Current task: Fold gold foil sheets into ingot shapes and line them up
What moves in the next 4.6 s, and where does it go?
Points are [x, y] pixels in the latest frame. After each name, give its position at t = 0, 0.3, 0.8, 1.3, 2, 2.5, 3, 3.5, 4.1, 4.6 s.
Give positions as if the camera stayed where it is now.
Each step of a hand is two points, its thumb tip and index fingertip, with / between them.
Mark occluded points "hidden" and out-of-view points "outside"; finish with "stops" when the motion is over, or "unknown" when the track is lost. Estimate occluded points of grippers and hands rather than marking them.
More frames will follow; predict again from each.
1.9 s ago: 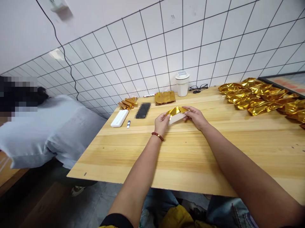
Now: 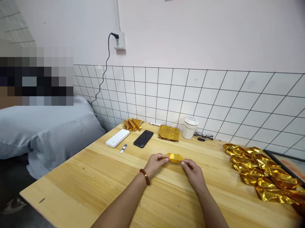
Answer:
folded gold foil sheet: [175, 158] [176, 158] [174, 159] [176, 160] [175, 164] [175, 165] [175, 163] [174, 163] [173, 164] [172, 159]
left hand: [171, 161]/[169, 159] [170, 160]/[168, 161] [170, 161]/[168, 159] [172, 168]/[171, 161] [168, 156]/[165, 160] [170, 160]/[168, 157] [169, 158]/[168, 159] [170, 160]/[167, 157] [169, 157]/[166, 160] [169, 157]/[166, 152]
right hand: [181, 162]/[180, 163] [182, 163]/[182, 163] [183, 164]/[186, 158] [185, 165]/[185, 161] [184, 162]/[185, 169] [184, 162]/[185, 167] [182, 163]/[181, 159] [180, 163]/[179, 163] [181, 163]/[180, 165] [178, 168]/[178, 161]

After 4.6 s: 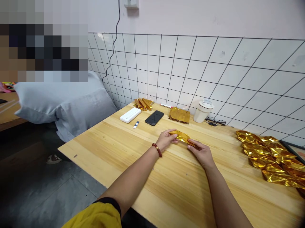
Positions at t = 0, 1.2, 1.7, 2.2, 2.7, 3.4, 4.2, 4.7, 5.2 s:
folded gold foil sheet: [183, 137] [184, 140] [182, 140] [183, 139] [182, 137] [182, 137] [179, 138] [182, 138] [182, 143]
left hand: [180, 134]/[177, 130] [179, 133]/[178, 136] [188, 146]/[187, 142] [183, 137]/[181, 138] [174, 128]/[176, 133] [178, 132]/[177, 133] [188, 145]/[186, 142] [173, 126]/[174, 132] [184, 139]/[183, 136]
right hand: [188, 145]/[188, 140] [187, 147]/[189, 148] [188, 147]/[188, 148] [185, 147]/[187, 153] [188, 145]/[187, 150] stops

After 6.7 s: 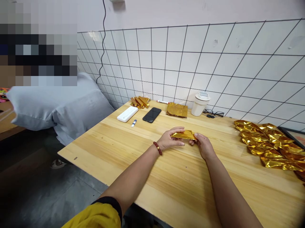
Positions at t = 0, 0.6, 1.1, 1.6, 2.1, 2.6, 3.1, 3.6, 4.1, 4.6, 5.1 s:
left hand: [185, 145]/[185, 132] [184, 140]/[182, 132] [183, 138]/[182, 131] [184, 139]/[182, 131] [184, 140]/[182, 131] [183, 136]/[180, 131] [183, 137]/[181, 131] [179, 138]/[181, 130] [179, 138]/[181, 130] [179, 137]/[181, 130] [183, 139]/[181, 127]
right hand: [194, 132]/[191, 138] [193, 133]/[193, 140] [192, 133]/[193, 141] [192, 133]/[193, 141] [192, 133]/[192, 141] [191, 133]/[190, 140] [188, 135]/[187, 132] [187, 136]/[187, 131] [188, 136]/[192, 127] [189, 136]/[189, 134] [190, 135]/[193, 132]

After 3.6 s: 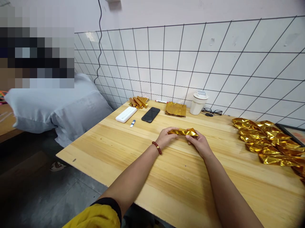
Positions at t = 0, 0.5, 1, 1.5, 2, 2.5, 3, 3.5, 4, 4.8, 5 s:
folded gold foil sheet: [183, 132] [184, 132] [182, 132] [182, 132] [184, 134] [183, 134] [184, 132] [184, 133] [183, 133] [184, 154] [181, 155]
left hand: [178, 137]/[180, 130] [177, 137]/[180, 130] [178, 136]/[180, 129] [181, 138]/[179, 126] [182, 134]/[179, 129] [179, 133]/[178, 128] [181, 136]/[179, 130] [178, 131]/[180, 130] [182, 133]/[181, 131] [185, 156]/[175, 145] [182, 155]/[172, 146]
right hand: [186, 135]/[186, 130] [186, 135]/[191, 126] [188, 135]/[188, 133] [189, 134]/[192, 131] [188, 134]/[189, 134] [189, 134]/[189, 132] [189, 136]/[189, 131] [191, 133]/[189, 131] [190, 134]/[187, 133] [192, 164]/[192, 155] [188, 164]/[188, 155]

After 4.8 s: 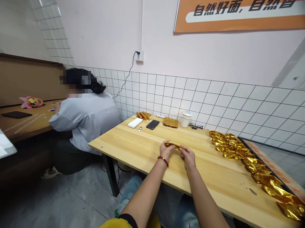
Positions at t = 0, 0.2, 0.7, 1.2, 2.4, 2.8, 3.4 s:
folded gold foil sheet: [175, 145] [173, 145] [172, 145] [175, 145] [178, 138] [177, 138] [181, 141]
left hand: [176, 146]/[170, 141] [174, 145]/[168, 141] [174, 144]/[169, 141] [174, 144]/[170, 142] [177, 136]/[176, 138] [177, 136]/[175, 138] [181, 137]/[177, 139]

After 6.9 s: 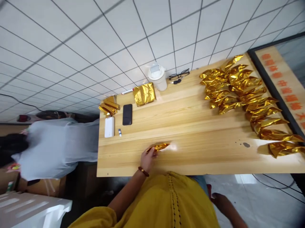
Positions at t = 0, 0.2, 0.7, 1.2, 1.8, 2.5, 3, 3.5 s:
folded gold foil sheet: [159, 147] [161, 150] [156, 154] [177, 143] [170, 145] [173, 148] stops
left hand: [155, 146]/[155, 147] [154, 149]/[157, 147] [150, 153]/[155, 150] [169, 140]/[171, 140] [166, 144]/[164, 145] [166, 148]/[166, 146] stops
right hand: [208, 190]/[210, 197] [200, 168]/[198, 162] [159, 153]/[161, 147] [182, 140]/[181, 137] [175, 144]/[176, 142] [178, 147]/[179, 146] stops

